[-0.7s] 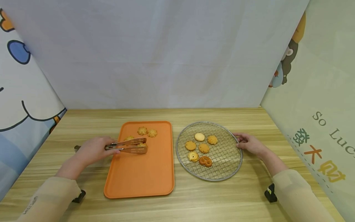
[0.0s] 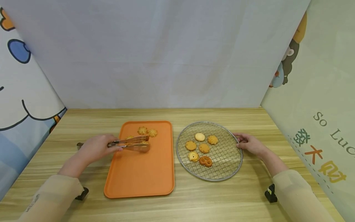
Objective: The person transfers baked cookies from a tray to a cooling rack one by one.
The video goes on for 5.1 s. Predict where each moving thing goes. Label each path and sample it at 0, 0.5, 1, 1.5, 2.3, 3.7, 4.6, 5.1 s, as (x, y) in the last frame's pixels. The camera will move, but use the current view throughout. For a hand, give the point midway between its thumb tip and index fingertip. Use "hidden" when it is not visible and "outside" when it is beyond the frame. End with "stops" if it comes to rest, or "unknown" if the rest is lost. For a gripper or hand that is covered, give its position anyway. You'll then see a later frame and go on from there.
metal tongs: (119, 144) (120, 137) (126, 130) (138, 124) (163, 118) (201, 142) stops
golden swirl cookie: (144, 144) (147, 136) (155, 129) (168, 120) (193, 115) (222, 146) (221, 152) (221, 153)
left hand: (122, 146) (124, 139) (130, 133) (142, 125) (165, 122) (198, 141) stops

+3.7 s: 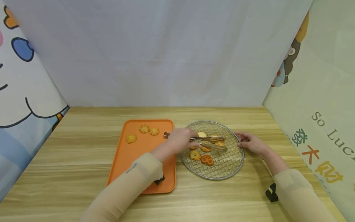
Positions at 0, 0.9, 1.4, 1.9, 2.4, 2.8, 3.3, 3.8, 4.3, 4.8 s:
metal tongs: (199, 141) (200, 144) (198, 142) (193, 138) (186, 133) (176, 128) (162, 123) (145, 123) (128, 127) (115, 134)
golden swirl cookie: (220, 144) (219, 150) stops
left hand: (196, 140) (197, 144) (196, 142) (193, 139) (186, 133) (176, 128) (164, 125) (149, 124) (134, 127) (122, 134)

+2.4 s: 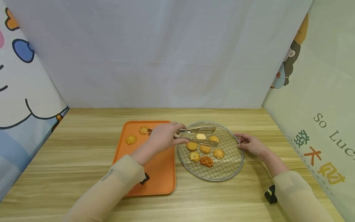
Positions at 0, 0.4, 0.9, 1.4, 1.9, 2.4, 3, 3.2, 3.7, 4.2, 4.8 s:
metal tongs: (185, 134) (175, 129) (162, 124) (145, 124) (127, 128) (115, 135) (106, 141) stops
left hand: (185, 134) (176, 129) (163, 126) (149, 126) (134, 129) (122, 135) (112, 140) stops

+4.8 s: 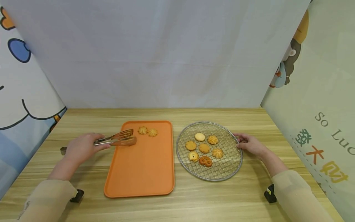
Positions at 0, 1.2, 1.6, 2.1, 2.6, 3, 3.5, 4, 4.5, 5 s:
metal tongs: (104, 141) (116, 130) (125, 125) (140, 119) (156, 117) (169, 116) (182, 117) (187, 121) (189, 126) (190, 127)
golden swirl cookie: (129, 137) (144, 124) (155, 120) (169, 114) (184, 114) (194, 114) (205, 114) (207, 120) (207, 125) (208, 128)
left hand: (110, 141) (123, 131) (131, 127) (144, 122) (159, 119) (170, 118) (182, 118) (186, 122) (188, 125) (189, 127)

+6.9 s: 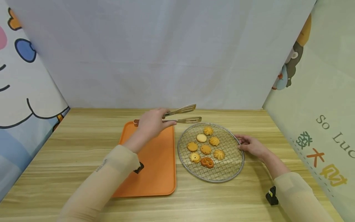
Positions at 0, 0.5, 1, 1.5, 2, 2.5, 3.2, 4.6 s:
metal tongs: (170, 117) (158, 117) (143, 123) (134, 127) stops
left hand: (172, 117) (162, 117) (149, 123) (139, 127) stops

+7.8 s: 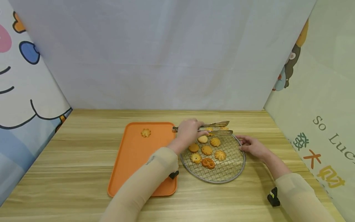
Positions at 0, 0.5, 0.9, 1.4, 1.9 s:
golden swirl cookie: (225, 129) (224, 134) (224, 137) (225, 140) (225, 140)

